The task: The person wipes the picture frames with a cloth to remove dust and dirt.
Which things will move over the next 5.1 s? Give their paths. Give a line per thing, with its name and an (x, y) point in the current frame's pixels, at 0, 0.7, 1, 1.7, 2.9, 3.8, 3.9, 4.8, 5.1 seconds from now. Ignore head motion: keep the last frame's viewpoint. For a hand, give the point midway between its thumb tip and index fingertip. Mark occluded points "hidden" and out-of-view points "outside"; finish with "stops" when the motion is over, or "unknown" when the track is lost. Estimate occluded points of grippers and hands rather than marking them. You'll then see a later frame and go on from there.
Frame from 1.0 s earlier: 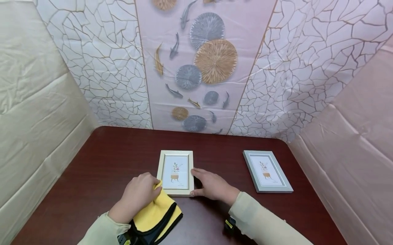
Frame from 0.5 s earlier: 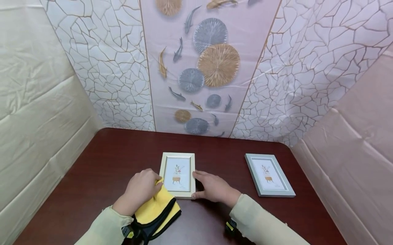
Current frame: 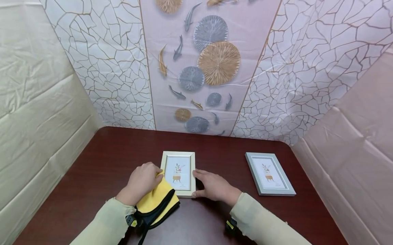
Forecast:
yellow cloth with black trim: (157, 201) (158, 191) (159, 189) (159, 183) (159, 175) (160, 171) (160, 171) (159, 174) (158, 176)
left hand: (166, 173) (168, 165) (168, 163) (169, 160) (171, 154) (171, 150) (171, 150) (171, 154) (171, 155)

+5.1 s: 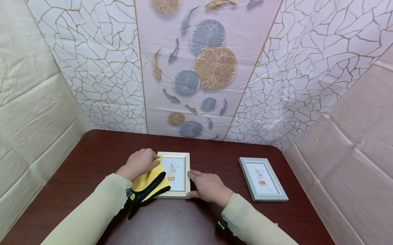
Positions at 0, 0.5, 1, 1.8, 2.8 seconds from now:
yellow cloth with black trim: (150, 182) (149, 186) (147, 191) (144, 201) (136, 212)
left hand: (164, 160) (164, 163) (163, 167) (162, 174) (156, 185)

